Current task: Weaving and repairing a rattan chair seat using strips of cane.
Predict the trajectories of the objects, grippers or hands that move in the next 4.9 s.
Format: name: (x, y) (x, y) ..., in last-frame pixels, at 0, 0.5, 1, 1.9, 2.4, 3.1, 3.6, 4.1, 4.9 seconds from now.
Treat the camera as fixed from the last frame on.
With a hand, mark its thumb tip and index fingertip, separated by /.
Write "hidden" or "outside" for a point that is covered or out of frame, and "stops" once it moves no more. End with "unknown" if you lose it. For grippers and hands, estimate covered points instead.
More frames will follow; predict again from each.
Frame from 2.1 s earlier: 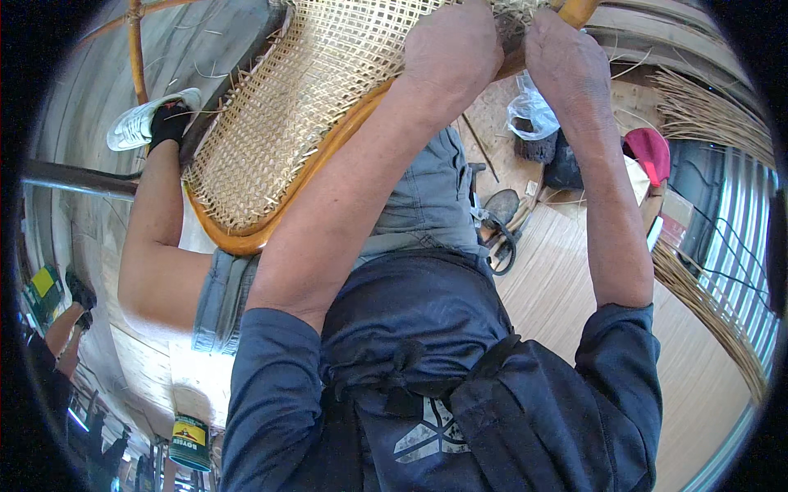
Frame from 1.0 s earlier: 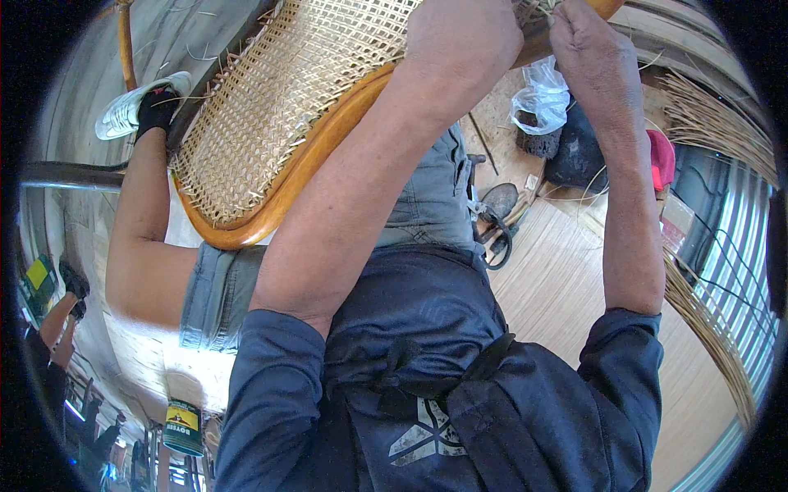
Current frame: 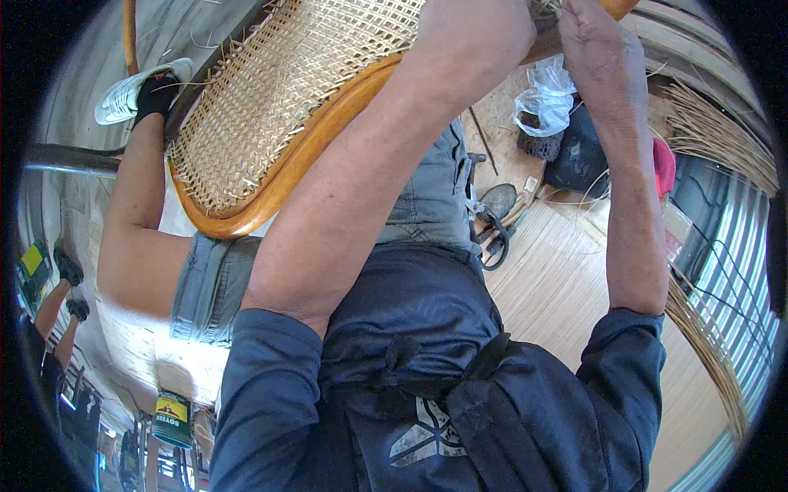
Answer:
left hand: (511, 2)/(496, 13) outside outside/(508, 6) (443, 17)/(410, 37) (490, 6)/(483, 5) outside outside (491, 0)/outside (495, 1)/outside
right hand: (567, 5)/(580, 20) (570, 1)/(579, 14) (569, 6)/(577, 20) (484, 27)/(474, 3) (554, 19)/(574, 31) (558, 27)/(568, 25) (549, 10)/(560, 10) (561, 20)/(576, 16) (555, 20)/(569, 18)

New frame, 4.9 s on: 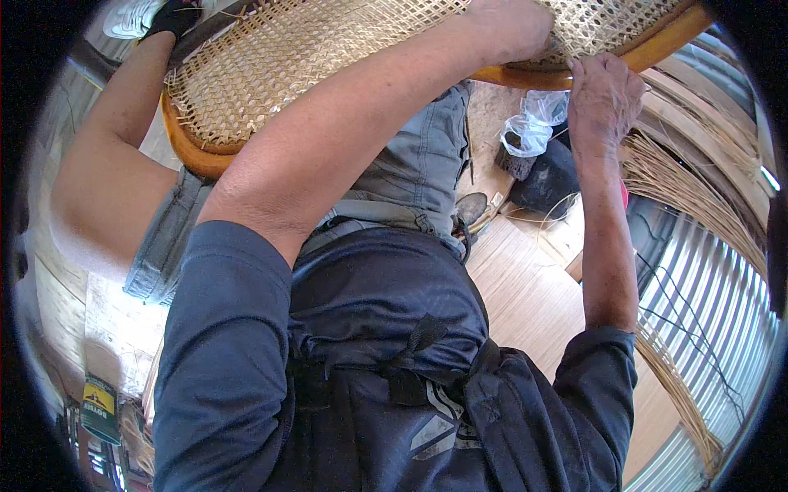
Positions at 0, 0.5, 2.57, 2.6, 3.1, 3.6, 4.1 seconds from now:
left hand: (534, 37)/(522, 33) (509, 22)/(494, 16) (519, 35)/(511, 30) (527, 41)/(521, 37) (519, 37)/(506, 32) (505, 25)/(478, 12) (450, 18)/(413, 18)
right hand: (572, 64)/(582, 66) (576, 60)/(585, 49) (562, 71)/(568, 62) (561, 69)/(567, 60) (556, 53)/(570, 46) (557, 48)/(566, 42) (507, 19)/(515, 7)

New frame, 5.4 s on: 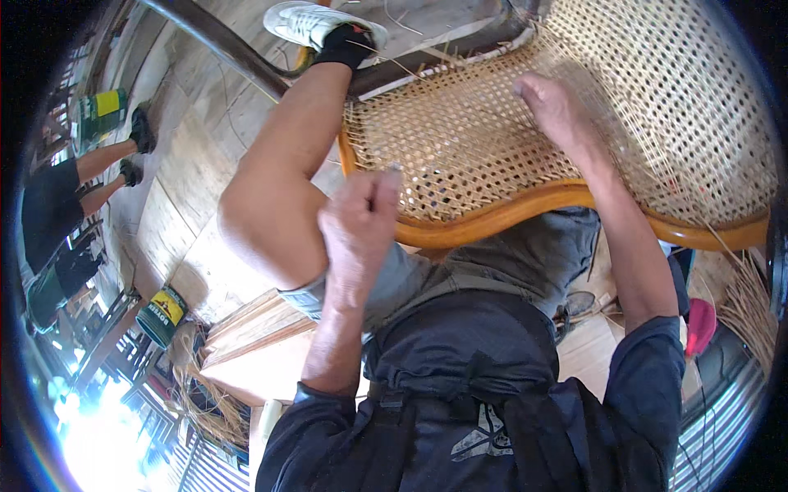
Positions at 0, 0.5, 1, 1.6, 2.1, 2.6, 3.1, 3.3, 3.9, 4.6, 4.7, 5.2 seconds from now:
small metal weaving tool: (394, 171) (426, 175) (399, 164) (626, 156) (686, 240) (680, 231) (739, 126) hidden hidden hidden hidden hidden
thin cane strip: hidden hidden (444, 30) (678, 52) hidden hidden (736, 123) hidden (716, 72) hidden hidden hidden
left hand: (389, 176)/(381, 187) (425, 181)/(413, 189) (414, 165)/(405, 158) (626, 173)/(632, 142) (691, 260)/(694, 239) (684, 253)/(689, 228) (751, 157)/(733, 154) unknown
right hand: (510, 85)/(511, 84) (467, 84)/(465, 84) (474, 62)/(473, 61) unknown

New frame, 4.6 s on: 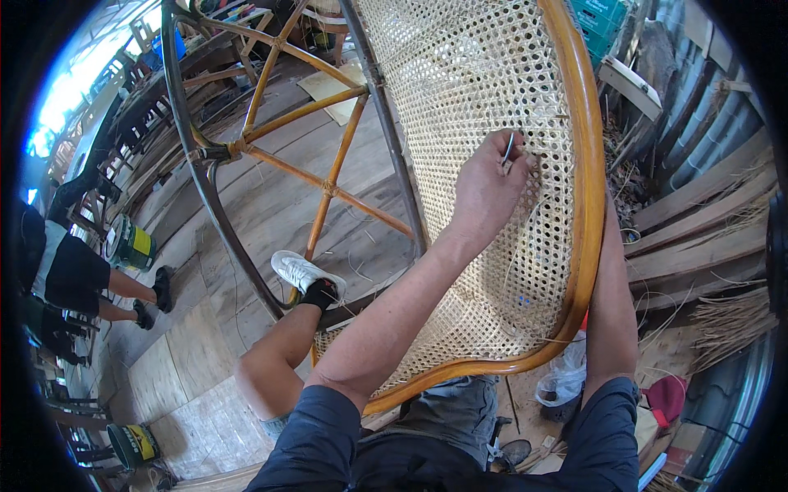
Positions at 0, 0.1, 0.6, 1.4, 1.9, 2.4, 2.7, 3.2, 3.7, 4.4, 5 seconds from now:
small metal weaving tool: (508, 148) (519, 139) (456, 87) (302, 323) (339, 308) (332, 309) (337, 310) (338, 311) hidden hidden hidden
thin cane strip: (532, 184) (538, 179) (498, 113) hidden hidden hidden hidden hidden hidden hidden hidden
left hand: (526, 156)/(516, 144) (531, 153)/(520, 144) (469, 91)/(468, 97) (304, 324)/(316, 330) (340, 313)/(349, 320) (331, 311)/(341, 315) (335, 312)/(342, 315) (337, 313)/(344, 319) (350, 344)/(362, 342) (360, 337)/(353, 339) (356, 336)/(350, 335)
right hand: (593, 152)/(573, 155) (596, 155)/(575, 157) (608, 158)/(589, 155) (396, 333)/(397, 328) (407, 316)/(407, 316) (391, 324)/(394, 322) (392, 321)/(395, 321) (387, 311)/(392, 309) (293, 320)/(297, 312) (539, 431)/(543, 428) (538, 440)/(542, 438)

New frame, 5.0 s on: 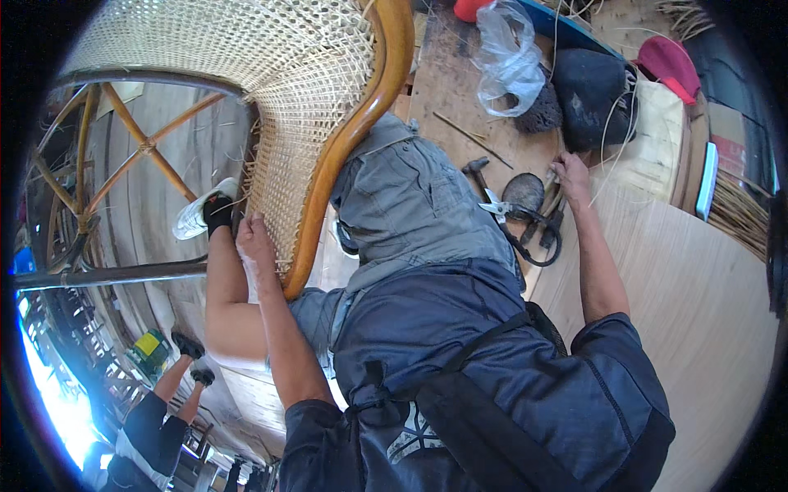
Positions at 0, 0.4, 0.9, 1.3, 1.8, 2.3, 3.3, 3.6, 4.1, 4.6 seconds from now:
small metal weaving tool: hidden (233, 223) (245, 227) (258, 232) (254, 252) (265, 201) (269, 168) (273, 164) (233, 207) (235, 200)
round flat gray stone: (523, 194) (523, 194) (535, 161) (263, 227) (261, 232) (273, 181) (240, 140) (209, 135) (331, 55) (546, 161)
thin cane strip: hidden hidden hidden hidden hidden (271, 162) (281, 159) (233, 136) (235, 181) (239, 216)
small dark block: hidden hidden hidden hidden (271, 171) (278, 140) hidden hidden hidden hidden
left hand: (256, 212)/(257, 214) (246, 216)/(254, 218) (371, 247)/(362, 218) (272, 236)/(270, 214) (261, 245)/(262, 237) (273, 196)/(275, 189) (275, 155)/(283, 149) (273, 151)/(291, 148) (239, 190)/(249, 187) (246, 204)/(254, 203)
right hand: (553, 164)/(556, 159) (559, 160)/(554, 154) (577, 141)/(573, 131) (287, 184)/(276, 168) (258, 175)/(275, 166) (275, 139)/(275, 139) (248, 142)/(242, 139) (211, 142)/(210, 135) (331, 48)/(330, 48) (558, 163)/(566, 164)

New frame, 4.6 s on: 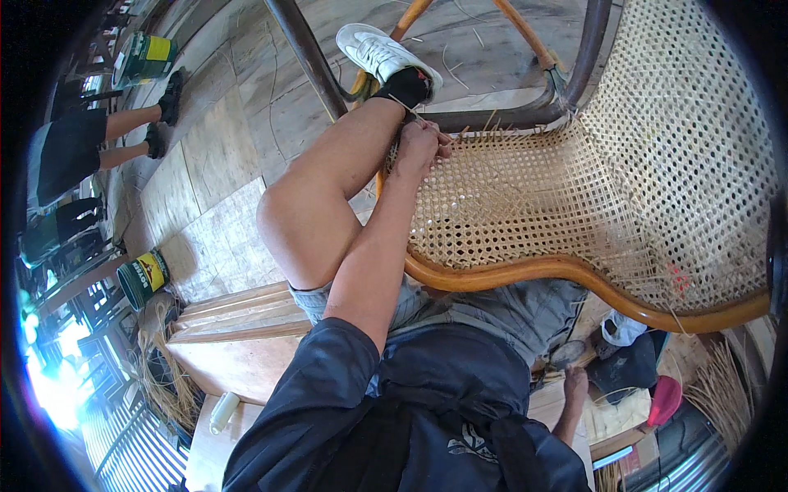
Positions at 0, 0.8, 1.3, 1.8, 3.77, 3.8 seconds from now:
small metal weaving tool: (451, 118) (485, 133) (515, 132) hidden hidden hidden
thin cane strip: (416, 114) (490, 121) (529, 168) (532, 176) (505, 169) (508, 170)
left hand: (436, 121)/(440, 130) (512, 147)/(511, 154) (528, 157)/(522, 157) (519, 141)/(508, 131) (433, 97)/(428, 94) (441, 99)/(437, 95)
right hand: (571, 363)/(572, 367) (535, 177)/(532, 193) (536, 189)/(536, 199) (533, 195)/(535, 204) (531, 201)/(534, 194) (534, 203)/(536, 196)

